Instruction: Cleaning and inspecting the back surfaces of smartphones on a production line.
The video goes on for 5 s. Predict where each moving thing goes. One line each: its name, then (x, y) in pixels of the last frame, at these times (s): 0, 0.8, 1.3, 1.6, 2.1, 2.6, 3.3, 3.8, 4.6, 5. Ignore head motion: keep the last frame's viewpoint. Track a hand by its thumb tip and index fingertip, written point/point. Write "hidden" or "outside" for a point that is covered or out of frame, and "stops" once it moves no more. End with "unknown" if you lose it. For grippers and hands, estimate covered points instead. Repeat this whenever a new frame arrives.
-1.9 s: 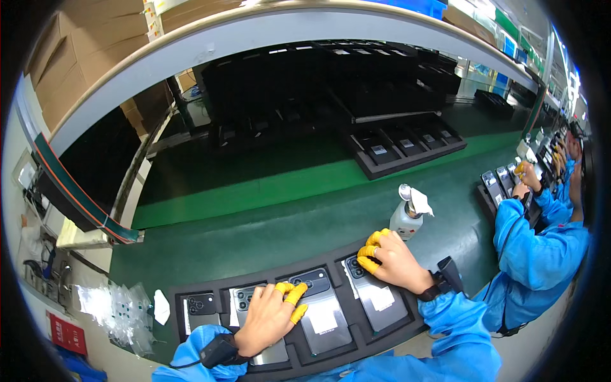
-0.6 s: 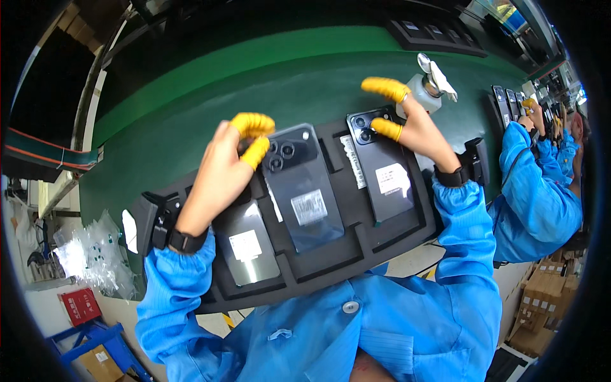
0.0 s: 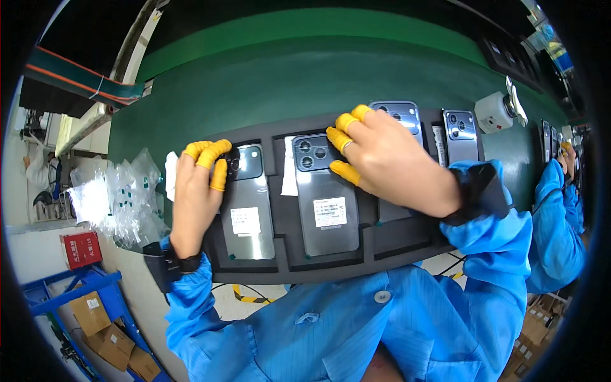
dark gray smartphone: (246, 202) (234, 198) (228, 172) stops
dark gray smartphone: (326, 196) (323, 187) (319, 160) stops
clear protective plastic films: (246, 202) (234, 198) (227, 172) (230, 174) (258, 64) (296, 147) (429, 57) (369, 155) (444, 152) (440, 149)
left hand: (219, 165)/(222, 146) (220, 157)/(212, 137) (232, 241)/(221, 215) (219, 239)/(216, 228) (235, 244)/(228, 225) (290, 232)/(291, 226) (334, 229)/(322, 215) (365, 223)/(365, 219) (434, 221)/(436, 210) (442, 221)/(441, 214)
right hand: (337, 170)/(335, 146) (320, 151)/(324, 117) (254, 217)/(237, 200) (245, 237)/(241, 212) (295, 52)/(288, 31) (332, 228)/(323, 199) (468, 121)/(473, 104) (394, 225)/(397, 192) (457, 215)/(461, 187) (455, 201)/(458, 184)

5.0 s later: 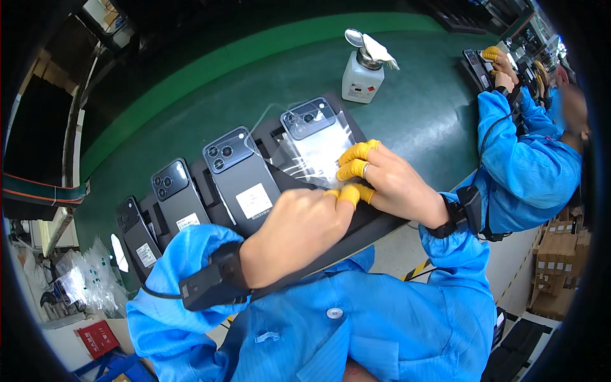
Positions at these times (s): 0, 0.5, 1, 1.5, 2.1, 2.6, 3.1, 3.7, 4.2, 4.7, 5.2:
clear protective plastic films: (307, 148) (268, 145) (59, 252) hidden hidden hidden hidden hidden hidden hidden hidden
white cleaning cloth: (379, 52) (379, 52) (379, 52) (379, 52) (372, 49) (370, 49) (360, 53) (336, 108) (321, 119) (327, 153) (304, 153)
left hand: (336, 220)/(329, 214) (308, 234)/(317, 208) (66, 273)/(55, 269) (88, 278)/(81, 271) (96, 269)/(95, 254) (193, 273)/(191, 256) (304, 273)/(318, 241) (319, 279)/(317, 255) (320, 245)/(326, 222) (321, 242)/(334, 211) (322, 241)/(332, 211)
right hand: (357, 190)/(346, 173) (361, 156)/(344, 137) (338, 155)/(321, 113) (406, 51)/(407, 23) (382, 61)/(380, 50) (379, 61)/(377, 50) (371, 60)/(368, 51) (338, 111)/(329, 81) (337, 127)/(319, 111) (341, 163)/(334, 161) (315, 159)/(312, 158)

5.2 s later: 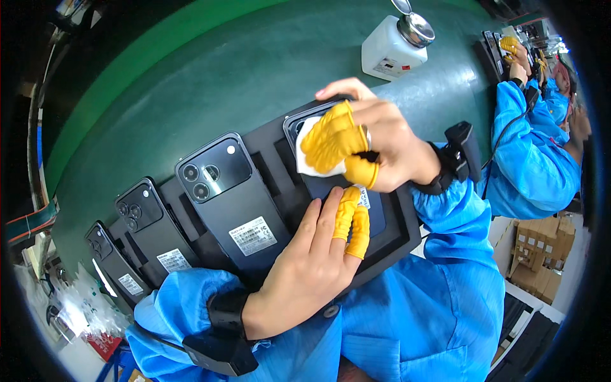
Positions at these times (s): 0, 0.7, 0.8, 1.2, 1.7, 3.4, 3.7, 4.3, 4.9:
white cleaning cloth: (317, 148) (344, 140) (350, 115) (324, 136) (361, 120) (312, 134) (334, 144) (307, 152) (305, 138)
right hand: (334, 159)/(330, 159) (355, 145)/(352, 145) (364, 114)/(358, 114) (334, 149)/(326, 149) (360, 119)/(354, 119) (328, 145)/(318, 144) (344, 155)/(334, 155) (330, 171)/(316, 166) (324, 156)/(310, 151)

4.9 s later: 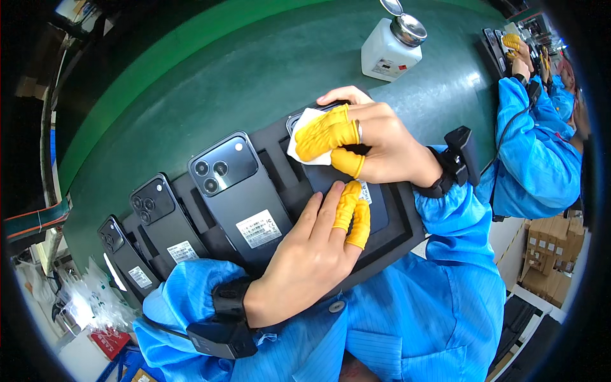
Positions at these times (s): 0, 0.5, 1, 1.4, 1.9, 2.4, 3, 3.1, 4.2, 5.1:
white cleaning cloth: (308, 137) (329, 137) (317, 137) (326, 134) (329, 132) (337, 128) (306, 122) (306, 123) (318, 116) (307, 120)
right hand: (327, 154)/(313, 148) (340, 151)/(329, 146) (332, 151)/(318, 146) (337, 146)/(327, 144) (341, 134)/(330, 136) (346, 129)/(336, 132) (330, 134)/(314, 129) (329, 138)/(312, 133) (329, 128)/(316, 113) (332, 143)/(319, 131)

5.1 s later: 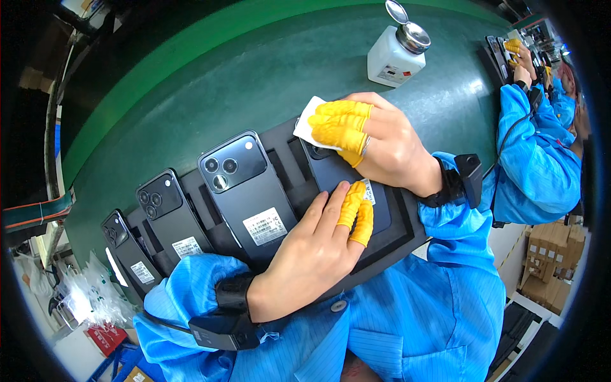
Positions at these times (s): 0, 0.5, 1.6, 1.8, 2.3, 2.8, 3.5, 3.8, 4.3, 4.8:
white cleaning cloth: (314, 122) (343, 153) (334, 116) (315, 125) (345, 134) (373, 85) (341, 99) (318, 101) (322, 154) (332, 112)
right hand: (338, 146)/(325, 134) (358, 164)/(346, 159) (348, 133)/(340, 127) (336, 140)/(327, 136) (369, 142)/(354, 141) (386, 89)/(383, 79) (355, 103)/(346, 91) (338, 108)/(327, 92) (342, 162)/(336, 156) (348, 114)/(339, 105)

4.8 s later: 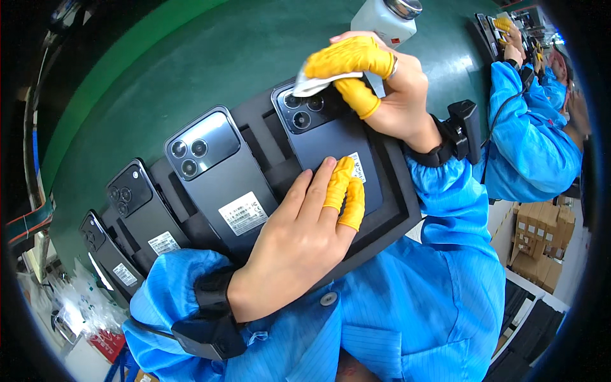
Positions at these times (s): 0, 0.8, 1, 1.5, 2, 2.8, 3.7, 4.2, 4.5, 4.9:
white cleaning cloth: (315, 80) (326, 98) (329, 100) (295, 99) (329, 124) (182, 143) (247, 146) (201, 133) (221, 141) (191, 115)
left hand: (337, 228)/(346, 186) (335, 226)/(346, 185) (335, 224)/(344, 185) (339, 227)/(348, 185) (341, 222)/(348, 182) (259, 267)/(262, 234) (256, 267)/(261, 230) (258, 268)/(263, 231) (259, 264)/(262, 228) (262, 262)/(263, 225)
right hand: (333, 82)/(324, 71) (346, 106)/(339, 101) (347, 108)/(337, 102) (317, 123)/(309, 116) (346, 125)/(335, 121) (213, 161)/(195, 154) (275, 166)/(255, 159) (229, 149)/(216, 147) (251, 174)/(241, 164) (219, 113)/(193, 109)

